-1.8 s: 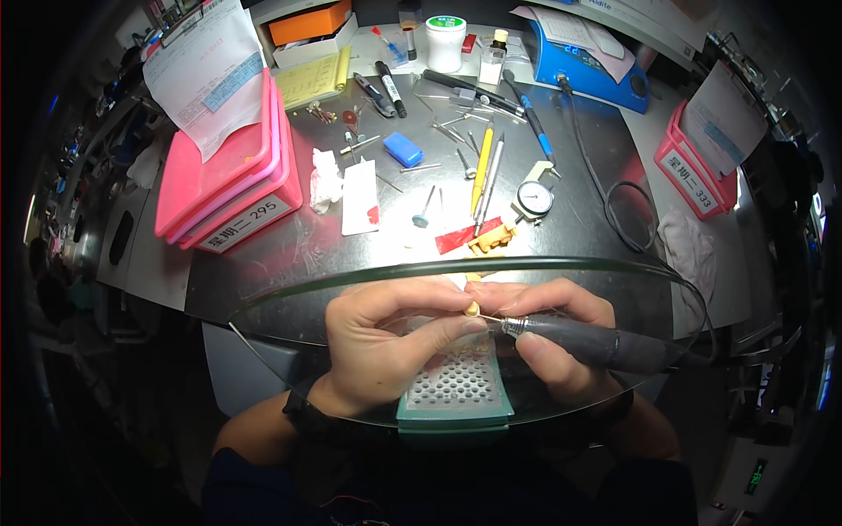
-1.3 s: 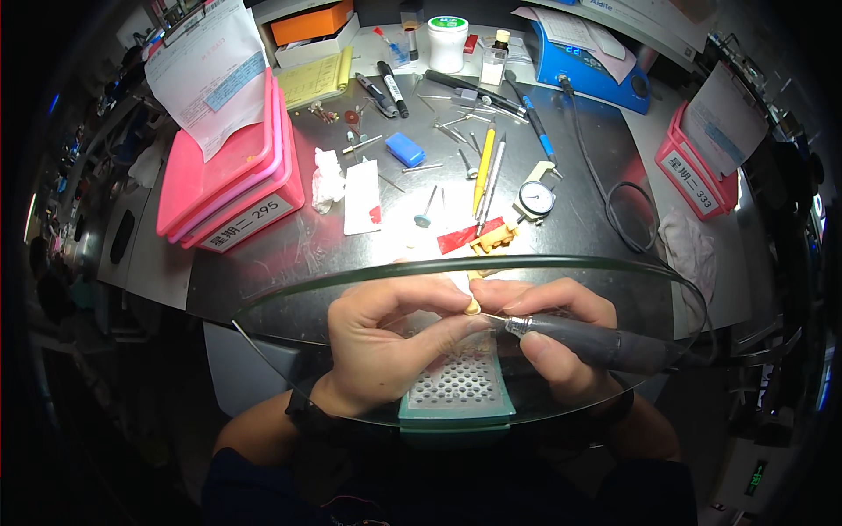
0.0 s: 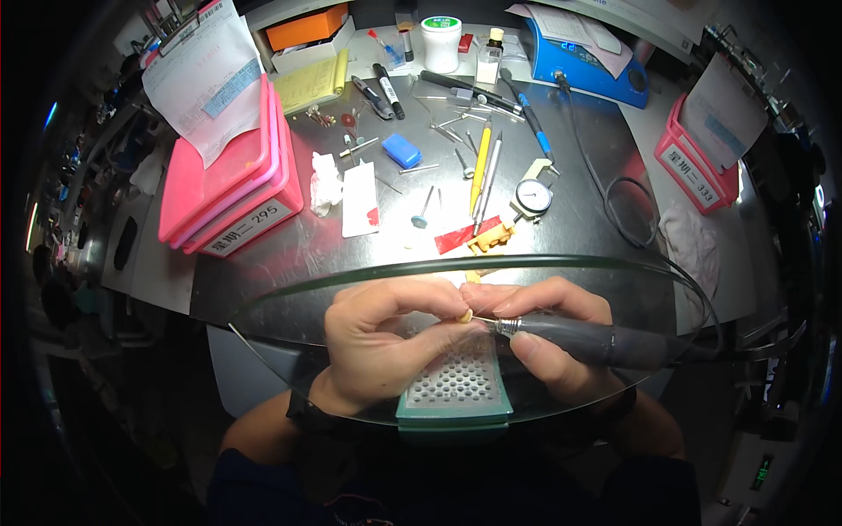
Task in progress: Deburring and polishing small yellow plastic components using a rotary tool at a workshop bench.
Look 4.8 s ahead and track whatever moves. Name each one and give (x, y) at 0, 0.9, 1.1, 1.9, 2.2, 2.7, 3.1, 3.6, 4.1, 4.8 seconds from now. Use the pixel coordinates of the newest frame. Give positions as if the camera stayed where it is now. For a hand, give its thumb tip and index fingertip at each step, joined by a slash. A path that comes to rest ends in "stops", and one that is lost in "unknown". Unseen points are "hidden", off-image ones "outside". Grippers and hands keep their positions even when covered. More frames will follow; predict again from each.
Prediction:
gray rotary handpiece: (585, 341) (613, 192) stops
small pale yellow dental crown: (466, 316) hidden hidden hidden (457, 273) (464, 289) (468, 295) (463, 292) (468, 297) (469, 299)
small yellow tooth die: hidden hidden hidden hidden (473, 276) (476, 288) (476, 291) (477, 286) (479, 294) (475, 296)
thin metal bur: (484, 320) (617, 280) stops
left hand: (470, 329)/(458, 307) (409, 236)/(415, 220) (437, 271)/(437, 254) (401, 249)/(399, 234) (441, 289)/(445, 270) (455, 309)/(462, 284) (454, 315)/(458, 294) (452, 313)/(457, 291) (455, 317)/(461, 293) (456, 311)/(465, 288)
right hand: (523, 347)/(501, 316) (601, 226)/(621, 237) (501, 282)/(499, 243) (507, 276)/(507, 281) (485, 301)/(490, 281) (481, 302)/(482, 283) (483, 307)/(480, 289) (485, 304)/(482, 283) (482, 309)/(482, 291) (478, 318)/(489, 296)

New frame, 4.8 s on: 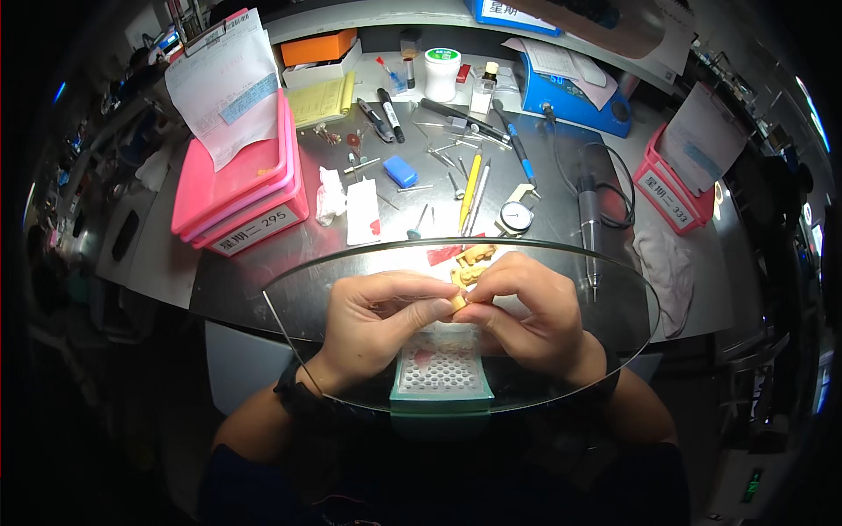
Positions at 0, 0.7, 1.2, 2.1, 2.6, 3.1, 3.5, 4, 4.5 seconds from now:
gray rotary handpiece: (589, 218) (579, 206) (553, 127) (578, 103) (662, 114) (665, 123) (665, 124) (662, 129) (608, 119)
small pale yellow dental crown: (455, 302) (419, 286) (396, 275) stops
small yellow tooth die: (460, 301) (428, 291) (405, 283) stops
thin metal bur: (593, 295) (578, 287) hidden hidden hidden hidden hidden hidden hidden
left hand: (444, 313)/(452, 292) (411, 291)/(410, 276) (519, 163)/(514, 164) (436, 171)/(406, 175) (454, 104)/(433, 110) (420, 144)/(416, 141) (358, 217)/(355, 205) (354, 160)/(358, 155) (343, 144)/(345, 143)
right hand: (463, 318)/(474, 298) (572, 208)/(592, 211) (609, 58)/(604, 83) (638, 51)/(631, 71) (722, 66)/(690, 52) (713, 53)/(695, 51) (714, 61)/(701, 65) (705, 62)/(693, 70) (644, 43)/(629, 52)

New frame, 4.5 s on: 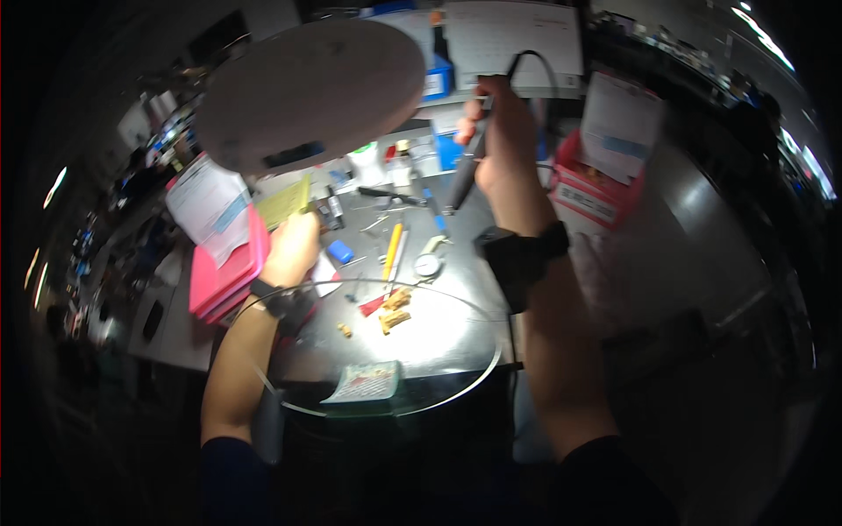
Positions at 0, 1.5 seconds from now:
gray rotary handpiece: (468, 163) (432, 173)
left hand: (308, 235)/(310, 234) (378, 226)/(385, 211)
right hand: (483, 79)/(480, 93) (477, 108)/(470, 122)

